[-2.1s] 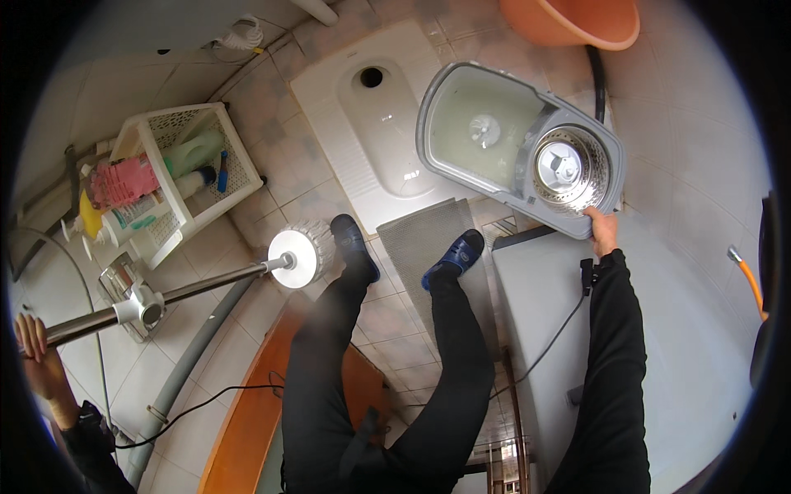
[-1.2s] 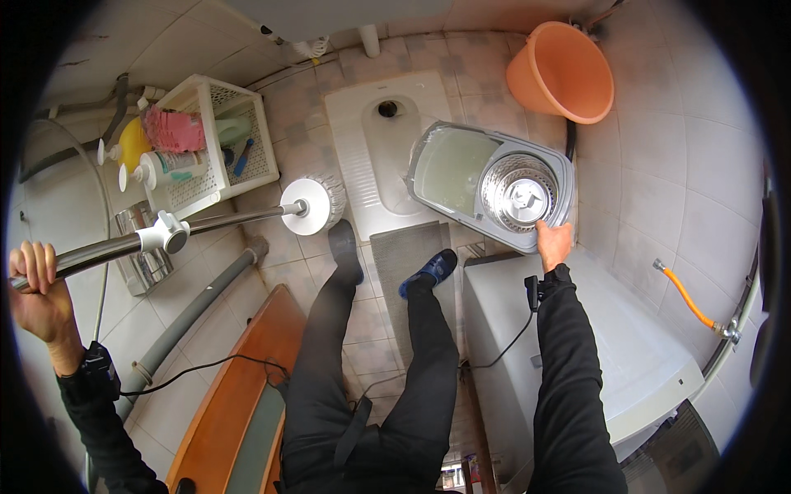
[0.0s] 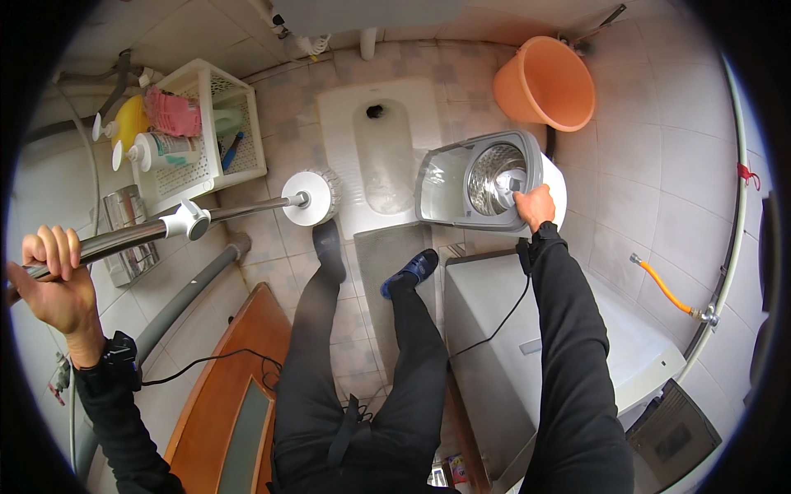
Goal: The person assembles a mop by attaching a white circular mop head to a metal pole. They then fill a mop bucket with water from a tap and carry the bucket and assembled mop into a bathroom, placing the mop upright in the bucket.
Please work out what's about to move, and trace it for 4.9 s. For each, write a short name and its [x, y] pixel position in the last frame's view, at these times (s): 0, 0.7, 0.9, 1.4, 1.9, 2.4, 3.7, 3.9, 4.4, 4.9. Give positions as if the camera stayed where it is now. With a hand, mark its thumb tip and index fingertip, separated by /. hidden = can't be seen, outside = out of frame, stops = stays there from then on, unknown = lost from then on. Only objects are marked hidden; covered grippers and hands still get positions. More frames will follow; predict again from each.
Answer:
spin mop with metal pole and white round head: [187, 221] [172, 228] [166, 231] [166, 243] [159, 243] [134, 251] [140, 235] [144, 222] [238, 193] [258, 187]
grey mop bucket with steel spinner basket: [484, 182] [470, 176] [465, 171] [464, 170] [451, 170] [446, 170] [442, 164] [435, 154] [463, 166] [496, 192]
right hand: [519, 195]/[539, 195] [516, 201]/[535, 205] [503, 185]/[528, 183] [489, 178]/[513, 170] [458, 144]/[466, 135] [447, 130]/[454, 122] [459, 132]/[468, 128] [501, 159]/[523, 160] [469, 227]/[464, 234] [478, 240]/[470, 248]

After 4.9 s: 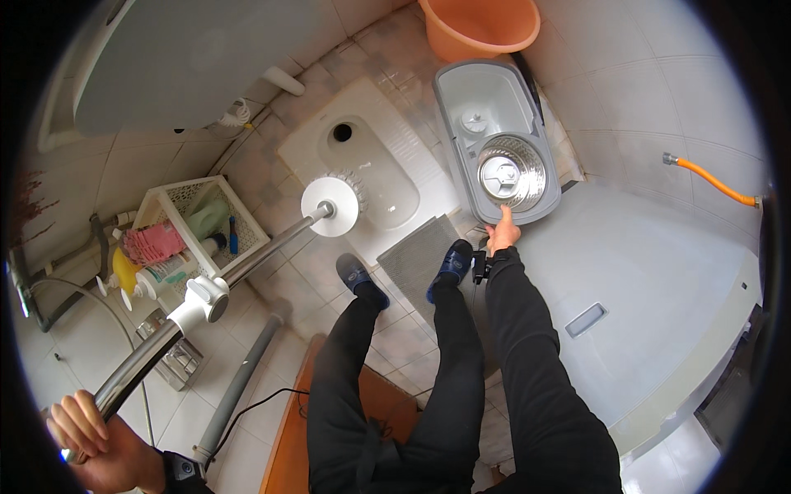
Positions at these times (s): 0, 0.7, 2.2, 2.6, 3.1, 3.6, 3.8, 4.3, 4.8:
spin mop with metal pole and white round head: [203, 301] [169, 359] [223, 281] [243, 265] [225, 279] [228, 281] [226, 279] [228, 276] [247, 267]
grey mop bucket with steel spinner basket: [496, 142] [576, 152] [496, 141] [525, 130] [524, 120] [528, 126] [533, 133] [540, 130] [515, 149]
right hand: [503, 202]/[500, 213] [670, 117]/[678, 115] [496, 204]/[500, 216] [568, 189]/[569, 194] [587, 156]/[605, 159] [586, 174]/[590, 179] [588, 175]/[586, 184] [593, 170]/[608, 187] [506, 212]/[499, 216]

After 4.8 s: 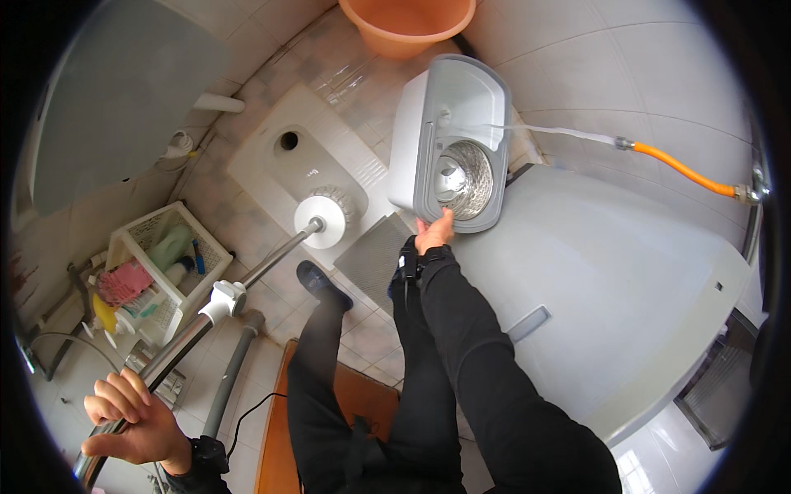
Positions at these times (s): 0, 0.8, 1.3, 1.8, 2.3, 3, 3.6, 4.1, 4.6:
spin mop with metal pole and white round head: [225, 301] [230, 300] [228, 304] [231, 314] [220, 293] [214, 287] [212, 278] [200, 264] [193, 252]
grey mop bucket with steel spinner basket: [452, 144] [458, 129] [478, 120] [474, 114] [482, 105] [454, 113] [448, 91] [441, 108] [426, 107]
left hand: [89, 450]/[117, 418] [108, 459]/[136, 414] [117, 483]/[140, 439] [95, 447]/[124, 418] [94, 457]/[124, 418] [73, 439]/[105, 407] [63, 401]/[101, 380] [61, 407]/[97, 381] [50, 385]/[89, 360]
right hand: [447, 206]/[441, 209] [475, 189]/[484, 201] [526, 129]/[548, 123] [532, 145]/[547, 154] [540, 136]/[553, 148] [467, 187]/[459, 192] [458, 177]/[449, 178] [422, 185]/[420, 192] [452, 195]/[451, 198]

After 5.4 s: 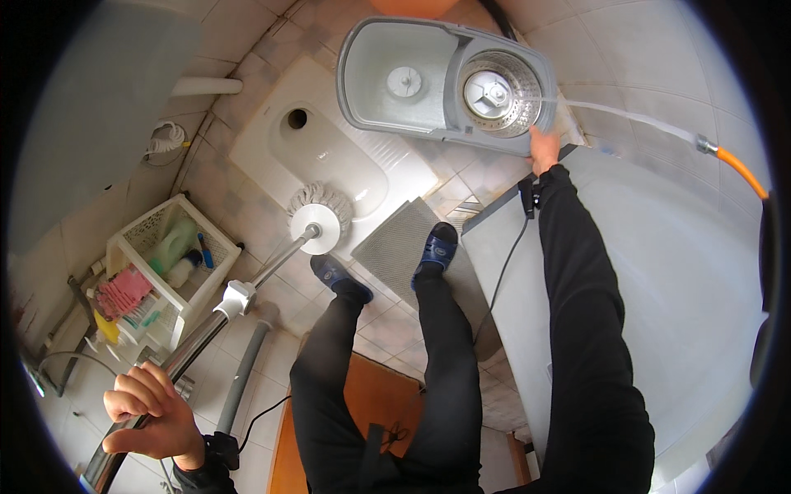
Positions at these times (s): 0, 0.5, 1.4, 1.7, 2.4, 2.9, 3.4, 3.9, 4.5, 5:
spin mop with metal pole and white round head: [236, 299] [193, 360] hidden hidden [83, 405] [90, 363] [51, 394] hidden [53, 404] hidden
grey mop bucket with steel spinner basket: [447, 86] [493, 52] [493, 52] [493, 52] [395, 63] [299, 33] [188, 31] [125, 99] [130, 111] [135, 123]
right hand: [526, 126]/[539, 135] [565, 128]/[582, 134] unknown

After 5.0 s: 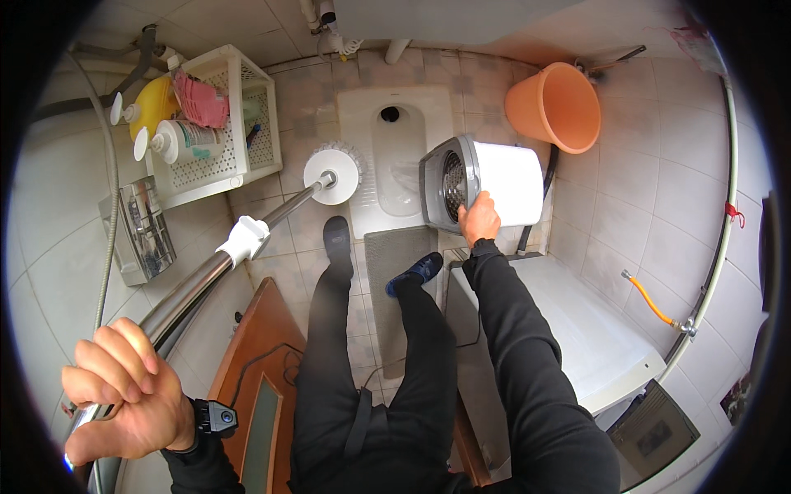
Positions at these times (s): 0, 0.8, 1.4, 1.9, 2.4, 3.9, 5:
spin mop with metal pole and white round head: [245, 240] [221, 256] [198, 235] [184, 238] [31, 312] outside outside
grey mop bucket with steel spinner basket: [478, 184] [454, 194] [419, 187] [418, 180] [469, 220] [412, 433] [389, 478]
left hand: [82, 460]/[112, 400] [71, 442]/[105, 391] unknown
right hand: [462, 206]/[480, 201] [425, 227]/[442, 220] [388, 241]/[400, 232] [384, 232]/[398, 221] [478, 231]/[495, 236] [396, 456]/[392, 453] outside

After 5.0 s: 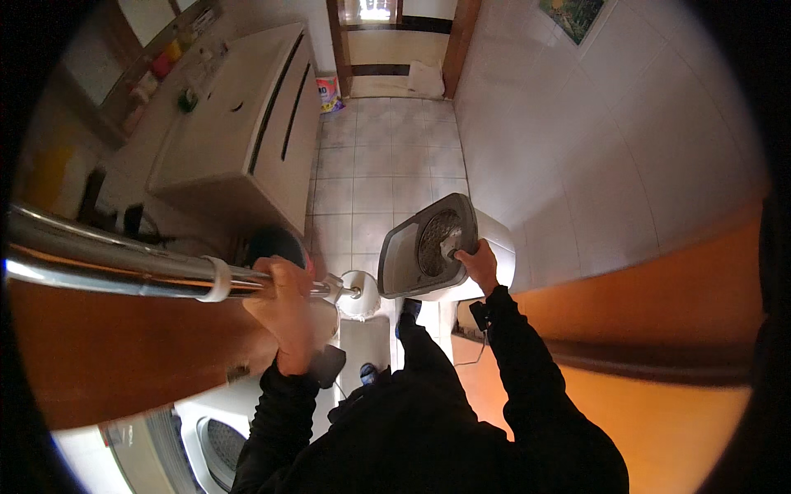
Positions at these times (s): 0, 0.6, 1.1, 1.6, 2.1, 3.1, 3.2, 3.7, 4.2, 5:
spin mop with metal pole and white round head: [315, 289] [357, 10] outside outside outside outside outside outside outside outside
grey mop bucket with steel spinner basket: [441, 251] [441, 88] [452, 32] [448, 4] outside outside outside outside outside outside
left hand: [268, 250]/[287, 279] outside/[329, 8] outside outside outside outside outside outside outside outside
right hand: [457, 252]/[472, 247] [467, 81]/[476, 89] [478, 28]/[484, 36] [468, 1]/[473, 7] outside outside outside outside outside outside

